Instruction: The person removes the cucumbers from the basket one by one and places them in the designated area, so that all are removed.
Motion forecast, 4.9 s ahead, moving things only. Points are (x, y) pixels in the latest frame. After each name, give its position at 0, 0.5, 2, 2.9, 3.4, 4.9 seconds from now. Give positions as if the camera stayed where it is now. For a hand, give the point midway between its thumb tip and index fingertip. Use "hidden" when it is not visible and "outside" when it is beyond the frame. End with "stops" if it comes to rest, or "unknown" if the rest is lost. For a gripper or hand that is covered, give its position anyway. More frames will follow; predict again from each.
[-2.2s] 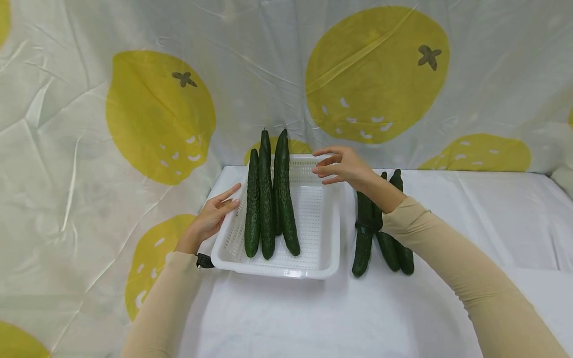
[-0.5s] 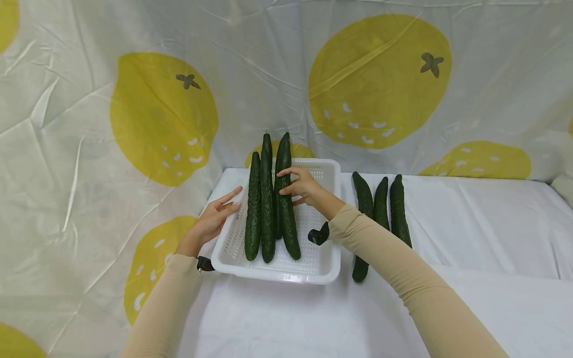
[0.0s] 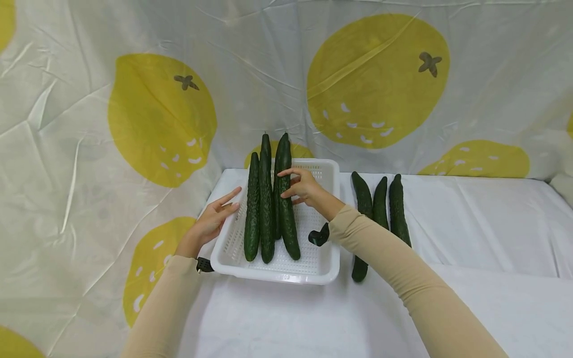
long dark green cucumber: (286, 202) (289, 200) (309, 192) (343, 193) (363, 196) (414, 212)
right hand: (273, 185) (278, 181) (305, 165) (341, 165) (361, 167) (410, 185)

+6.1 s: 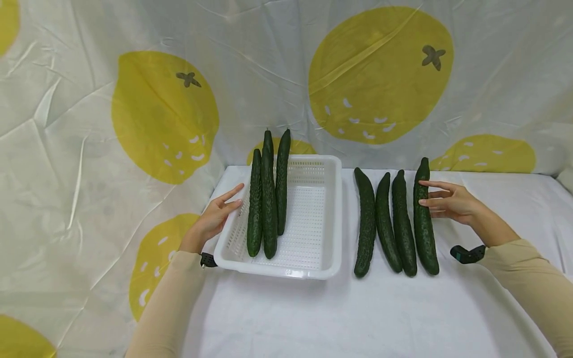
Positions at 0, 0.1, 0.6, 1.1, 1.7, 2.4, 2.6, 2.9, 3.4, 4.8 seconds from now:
right hand: (414, 189) (414, 190) (413, 194) (411, 195) (409, 197) (418, 199) (421, 196) (419, 183) (384, 159) (281, 158)

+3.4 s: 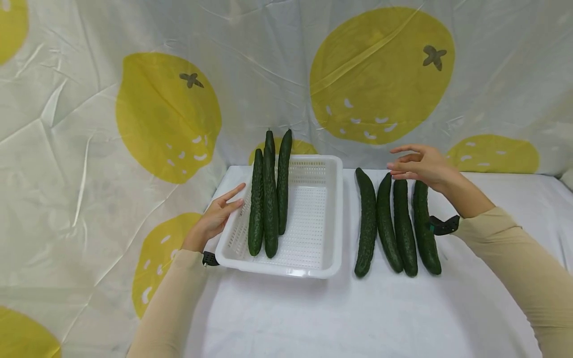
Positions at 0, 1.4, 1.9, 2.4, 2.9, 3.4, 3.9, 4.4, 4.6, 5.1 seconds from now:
thick smooth dark green cucumber: (283, 182) (283, 182) (283, 182) (283, 182) (283, 182) (287, 179) (291, 181) (295, 181) (298, 181) (304, 177)
right hand: (385, 159) (282, 158) (272, 165) (272, 168) (272, 171) (276, 168) (280, 169) (286, 169) (288, 168) (294, 164)

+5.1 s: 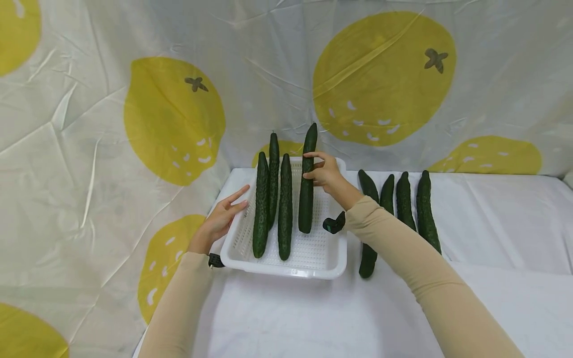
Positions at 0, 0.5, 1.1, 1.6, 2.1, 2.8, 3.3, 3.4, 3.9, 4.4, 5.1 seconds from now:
thick smooth dark green cucumber: (307, 179) (317, 176) (343, 175) (367, 173) (387, 179) (417, 194) (440, 201) (443, 203) (452, 212) (454, 216) (451, 222)
right hand: (297, 165) (310, 159) (339, 156) (366, 150) (385, 155) (413, 170) (435, 179) (438, 181) (445, 189) (444, 197) (441, 202)

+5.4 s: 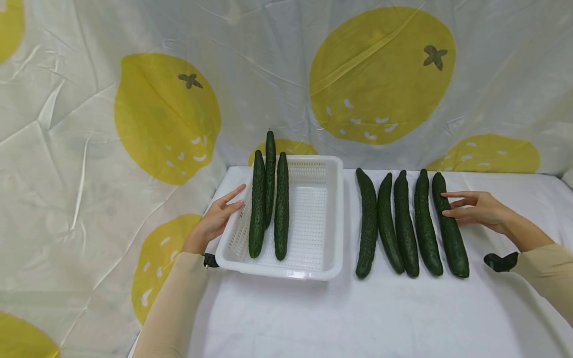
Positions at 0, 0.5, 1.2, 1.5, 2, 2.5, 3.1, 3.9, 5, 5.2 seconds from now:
right hand: (437, 204) (441, 204) (431, 177) (404, 163) (360, 152) (324, 152) (290, 166) (272, 180) stops

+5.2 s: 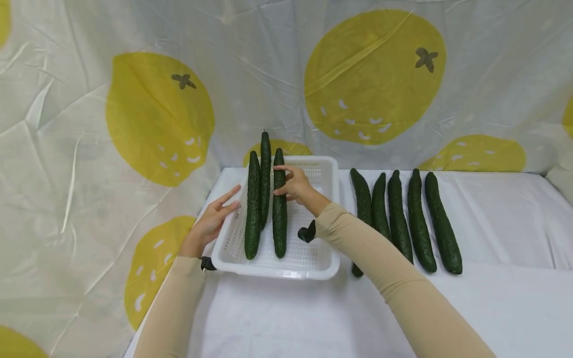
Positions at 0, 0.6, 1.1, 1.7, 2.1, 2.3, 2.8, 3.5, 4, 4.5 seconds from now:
bumpy tapered dark green cucumber: (279, 203) (284, 200) (290, 195) (303, 197) (325, 198) (337, 200) (363, 208) (406, 215) (434, 221) (452, 224)
right hand: (267, 180) (274, 173) (284, 166) (300, 164) (322, 162) (335, 163) (360, 170) (403, 177) (427, 185) (446, 188)

